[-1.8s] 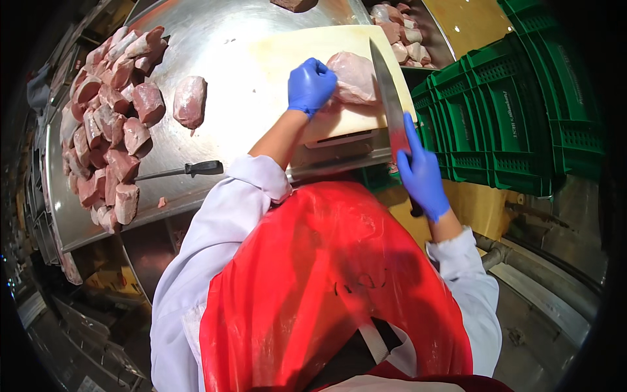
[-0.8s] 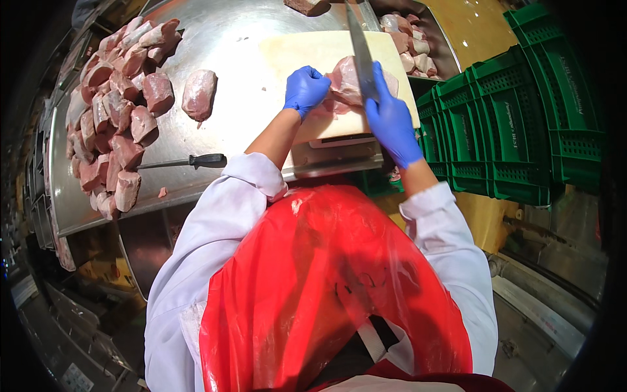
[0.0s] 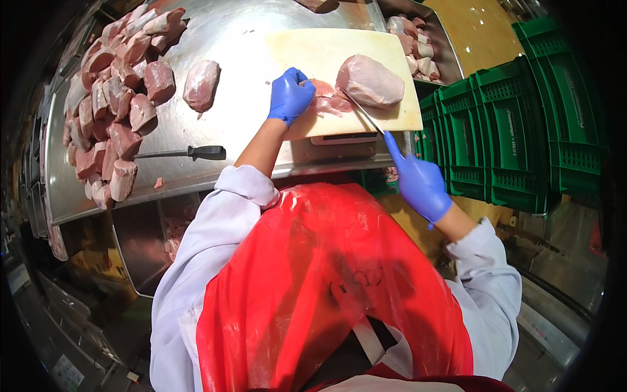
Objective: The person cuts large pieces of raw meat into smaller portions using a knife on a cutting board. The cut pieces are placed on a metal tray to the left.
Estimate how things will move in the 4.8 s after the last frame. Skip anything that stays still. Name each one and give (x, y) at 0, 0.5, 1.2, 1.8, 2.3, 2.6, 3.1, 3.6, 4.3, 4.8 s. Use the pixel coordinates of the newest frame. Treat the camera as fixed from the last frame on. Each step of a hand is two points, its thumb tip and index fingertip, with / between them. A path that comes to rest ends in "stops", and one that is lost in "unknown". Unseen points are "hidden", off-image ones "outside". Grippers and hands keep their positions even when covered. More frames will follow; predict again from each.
large knife with black handle: (374, 124) (345, 92) (454, 164) (447, 184) (431, 166) (408, 119) (440, 141) (445, 160) (455, 166) (458, 165)
rounded pale pork chunk: (370, 81) (370, 81) (370, 81) (358, 78) (357, 44) hidden hidden hidden hidden hidden
oblong pink pork chunk: (201, 85) (201, 85) (201, 85) (201, 85) (201, 85) (201, 85) (201, 85) (206, 70) (362, 70) (359, 83)
thin flap of meat trimming: (328, 98) (337, 100) (395, 87) (415, 124) (415, 124) hidden hidden hidden hidden hidden
left hand: (311, 84)/(305, 84) (332, 104)/(331, 99) (407, 89)/(402, 89) (370, 82)/(400, 59) (372, 19)/(375, 23) outside (145, 86)/(150, 86) (219, 79)/(197, 71) (355, 84)/(367, 47) (372, 72)/(381, 12)
right hand: (404, 168)/(389, 132) (376, 134)/(361, 101) (449, 186)/(465, 159) (439, 201)/(457, 183) (420, 182)/(430, 168) (406, 126)/(407, 120) (433, 145)/(436, 141) (435, 163)/(442, 159) (445, 171)/(454, 165) (449, 172)/(455, 165)

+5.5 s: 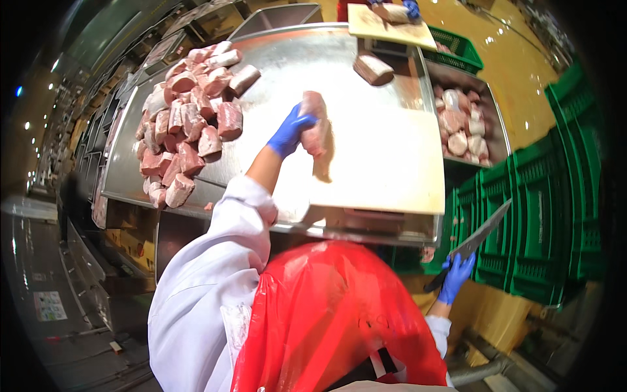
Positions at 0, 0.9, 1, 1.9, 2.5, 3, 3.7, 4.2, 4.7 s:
large knife with black handle: (470, 245) (442, 250) (440, 253) (460, 244) (476, 238) (459, 209) (413, 139) (359, 158) (431, 202)
thick reddish pork chunk: (229, 120) (229, 120) (229, 114) (381, 156) (381, 155) (381, 155) (378, 150) (380, 153) (392, 158)
left hand: (316, 122)/(315, 106) (243, 110)/(231, 105) (245, 130)/(225, 115) (361, 139)/(369, 146) (372, 125)/(357, 85) (345, 130)/(327, 104) (347, 164)/(342, 143) (307, 142)/(310, 131) (380, 175)/(383, 173)
right hand: (458, 254)/(468, 246) (424, 263)/(438, 257) (422, 266)/(436, 261) (443, 259)/(456, 250) (460, 253)/(469, 243) (443, 226)/(455, 211) (407, 141)/(408, 132) (359, 187)/(370, 154) (415, 215)/(444, 195)

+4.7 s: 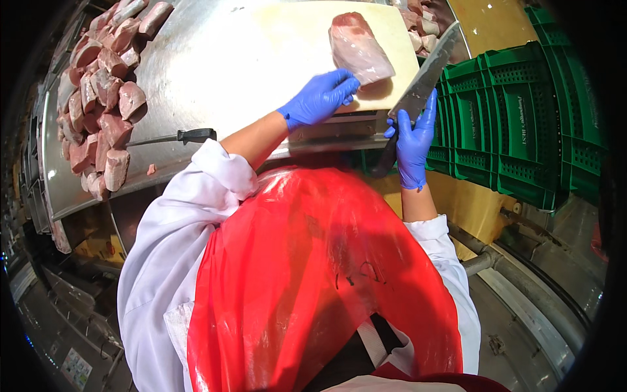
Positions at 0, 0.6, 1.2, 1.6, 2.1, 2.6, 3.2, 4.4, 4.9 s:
large knife with black handle: (413, 98) (408, 44) (349, 103) (383, 153) (339, 87) (374, 121) (337, 140) (399, 163) (445, 192)
thick reddish pork chunk: (360, 51) (361, 60) (360, 64) (360, 64) (360, 64) (360, 64) (360, 64) (360, 64) (345, 57)
red strip of meat trimming: hidden hidden hidden hidden hidden (316, 69) (301, 62) (307, 46) hidden
left hand: (347, 71)/(347, 70) (329, 51)/(326, 44) (261, 46)/(261, 38) (339, 86)/(335, 82) (318, 86)/(321, 82) (315, 73)/(308, 60) (288, 64)/(286, 56) (320, 28)/(319, 39) (471, 69)/(465, 59)
right hand: (398, 113)/(428, 90) (401, 39)/(406, 29) (362, 140)/(364, 111) (383, 177)/(393, 151) (347, 133)/(353, 100) (366, 163)/(377, 134) (344, 187)/(346, 150) (388, 195)/(413, 167) (435, 209)/(456, 191)

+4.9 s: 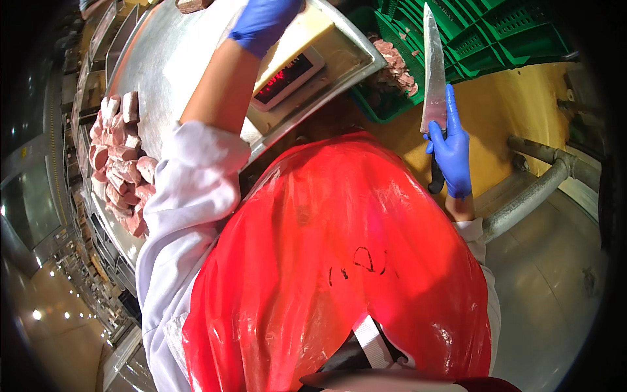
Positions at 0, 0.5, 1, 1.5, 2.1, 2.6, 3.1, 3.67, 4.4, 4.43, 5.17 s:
large knife with black handle: (434, 98) (301, 25) (225, 16) (220, 67) (211, 52) (243, 70) (200, 65) (232, 69) (216, 69) (213, 70) (399, 43)
left hand: outside (202, 55)/(213, 52) (169, 96)/(180, 81) (156, 98)/(163, 86) (217, 72)/(218, 73) (214, 79)/(214, 80) (221, 73)/(222, 74) (214, 85)/(215, 87) (221, 87)/(219, 85) (223, 86)/(220, 85) (219, 38)/(217, 38)
right hand: (433, 126)/(448, 90) (300, 39)/(301, 12) (220, 24)/(216, 8) (261, 75)/(224, 59) (243, 64)/(214, 43) (298, 74)/(248, 60) (240, 70)/(207, 57) (297, 72)/(239, 63) (275, 73)/(235, 58) (266, 72)/(228, 60) (418, 76)/(410, 30)

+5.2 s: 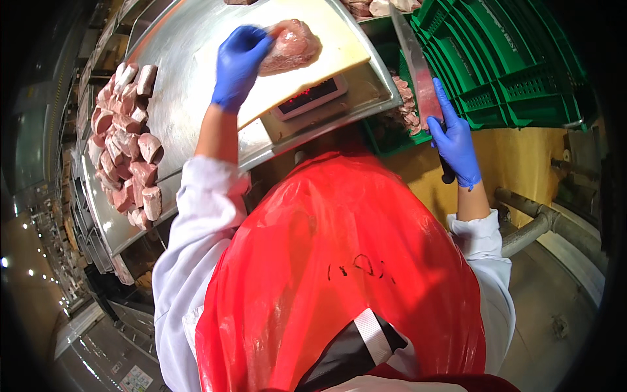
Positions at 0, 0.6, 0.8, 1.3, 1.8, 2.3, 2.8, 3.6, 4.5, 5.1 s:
large knife with black handle: (424, 90) (331, 68) (286, 27) (270, 61) (338, 80) (296, 75) (428, 100) (430, 123) (248, 110) (341, 104)
thick reddish pork chunk: (286, 47) (278, 47) (269, 50) (271, 44) (271, 44) (271, 44) (271, 44) hidden hidden hidden
pork chunk with white fat cap: (152, 203) (152, 203) (152, 203) (152, 203) (152, 203) (152, 203) (152, 203) (152, 203) (157, 192) (177, 132)
left hand: (271, 39)/(268, 38) (248, 34)/(259, 27) (250, 49)/(260, 41) (206, 85)/(209, 77) (278, 79)/(268, 78) (271, 81)/(269, 83) (300, 35)/(311, 20) outside (164, 196)/(154, 194) (181, 139)/(171, 117)
right hand: (433, 122)/(437, 82) (331, 86)/(333, 67) (283, 35)/(284, 29) (306, 82)/(278, 55) (364, 111)/(343, 75) (346, 91)/(306, 71) (437, 132)/(439, 93) (421, 154)/(440, 125) (252, 136)/(252, 95) (341, 136)/(354, 92)

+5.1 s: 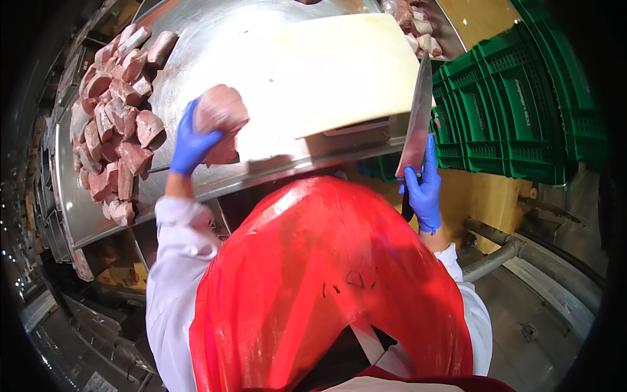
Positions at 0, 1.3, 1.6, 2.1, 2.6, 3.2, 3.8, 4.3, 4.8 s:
large knife with black handle: (415, 142) (379, 67) (332, 53) (417, 99) (344, 70) (408, 82) (436, 120) (405, 46) (385, 120)
pork chunk with white fat cap: (220, 120) (369, 66) (369, 62) (369, 62) (369, 62) (369, 62) (369, 62) (375, 70) (374, 75)
left hand: (221, 130)/(210, 99) (292, 61)/(244, 39) (261, 73)/(222, 60) (332, 65)/(318, 64) (330, 76)/(327, 77) (346, 87)/(341, 84) (295, 61)/(290, 57) (340, 64)/(341, 63) (300, 77)/(298, 77)
right hand: (409, 170)/(429, 136) (385, 87)/(385, 50) (348, 72)/(331, 42) (442, 130)/(428, 92) (374, 88)/(350, 61) (426, 111)/(415, 74) (453, 141)/(446, 109) (396, 55)/(407, 31) (405, 150)/(397, 122)

